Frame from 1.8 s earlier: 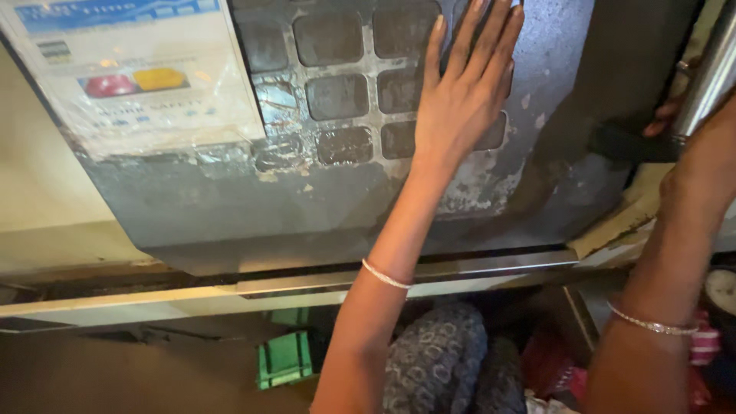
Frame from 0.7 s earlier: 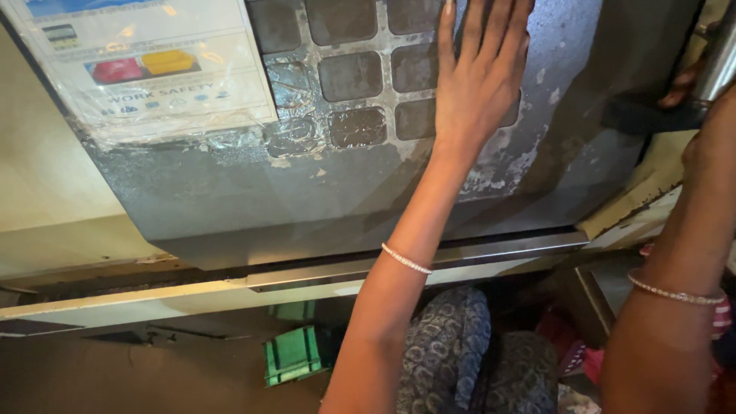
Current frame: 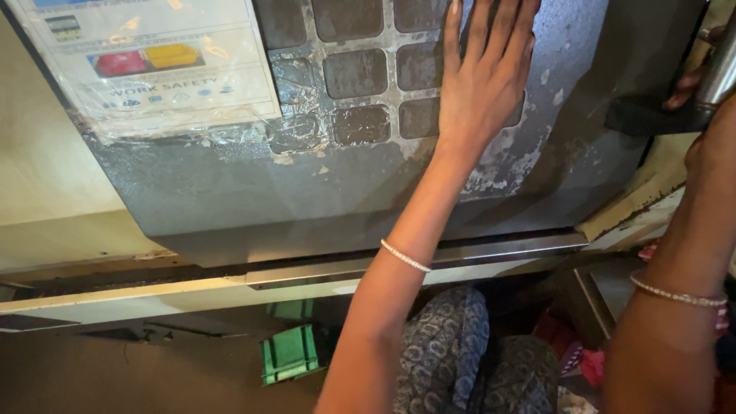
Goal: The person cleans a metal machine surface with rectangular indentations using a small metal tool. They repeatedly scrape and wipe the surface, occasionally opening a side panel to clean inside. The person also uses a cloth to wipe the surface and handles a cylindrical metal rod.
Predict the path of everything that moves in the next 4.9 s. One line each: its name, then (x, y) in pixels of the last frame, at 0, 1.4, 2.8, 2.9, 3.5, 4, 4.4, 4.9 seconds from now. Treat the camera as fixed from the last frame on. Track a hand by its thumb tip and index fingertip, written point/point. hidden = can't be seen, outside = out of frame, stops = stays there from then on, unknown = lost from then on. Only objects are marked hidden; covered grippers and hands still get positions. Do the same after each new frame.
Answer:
left hand: (526, 39)/outside (526, 41)/outside (525, 39)/(522, 8) (525, 39)/(523, 7) (523, 45)/(524, 11) stops
right hand: outside/(697, 82) outside/(702, 66) (731, 76)/(683, 80) (731, 75)/(682, 79) (734, 72)/(686, 76) stops

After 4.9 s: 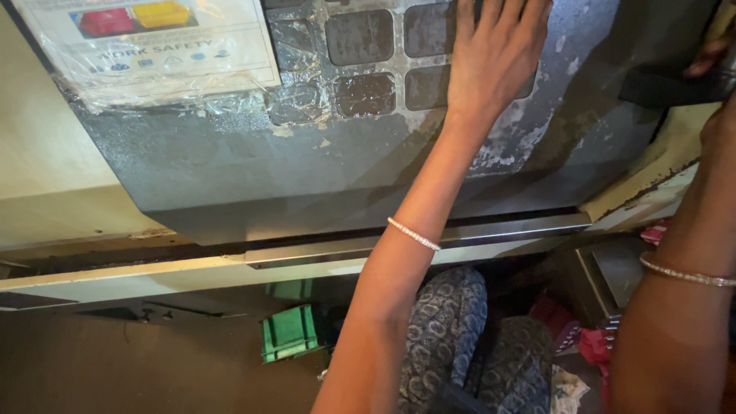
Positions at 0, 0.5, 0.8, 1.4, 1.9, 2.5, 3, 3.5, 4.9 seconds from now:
right hand: outside/(706, 53) outside/(709, 58) outside/(713, 53) outside/(733, 34) outside/(726, 34) outside outside outside outside

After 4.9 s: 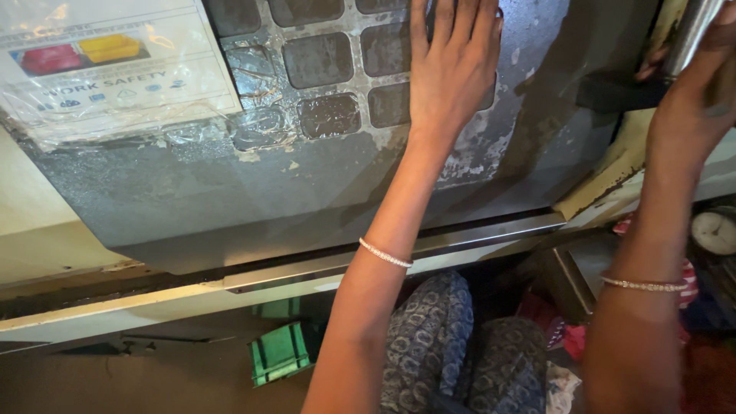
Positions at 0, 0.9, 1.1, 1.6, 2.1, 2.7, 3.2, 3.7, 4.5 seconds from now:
right hand: (708, 55)/(684, 42) (717, 59)/(667, 65) (723, 63)/(673, 57) (728, 67)/(679, 54) (724, 63)/(677, 53) (724, 60)/(680, 49) (685, 51)/(681, 38) (726, 66)/(681, 51) outside/(705, 38)

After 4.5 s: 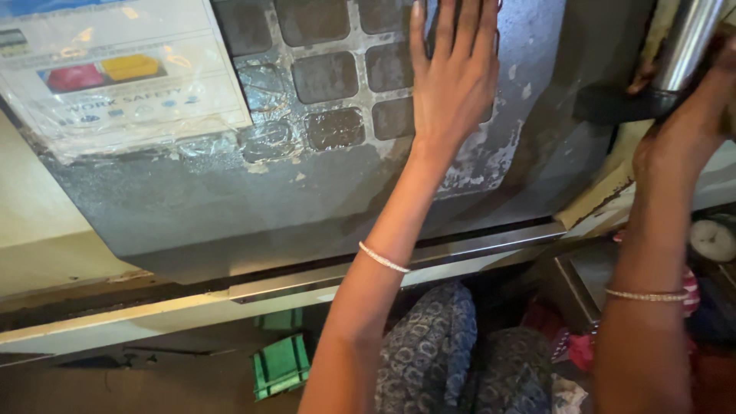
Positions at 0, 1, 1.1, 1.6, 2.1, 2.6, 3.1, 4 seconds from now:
grey sliding machine door with window grid and steel handle: (362, 127) (367, 127) (358, 126) (243, 119) (303, 30) (324, 34) stops
thin cylindrical metal rod: hidden (636, 285) (629, 287) (573, 234) (552, 172) (457, 104) (418, 84) (415, 100)
left hand: (489, 47)/outside (721, 32)/(691, 35) (711, 31)/(685, 38) (562, 38)/(532, 30) outside (544, 20)/(500, 12) (554, 31)/(495, 34) (560, 47)/(505, 48)
right hand: (726, 65)/(694, 48) (666, 270)/(635, 267) (658, 271)/(624, 266) (602, 212)/(561, 219) (563, 136)/(533, 153) (459, 62)/(441, 75) (425, 55)/(412, 59) (424, 44)/(406, 63)

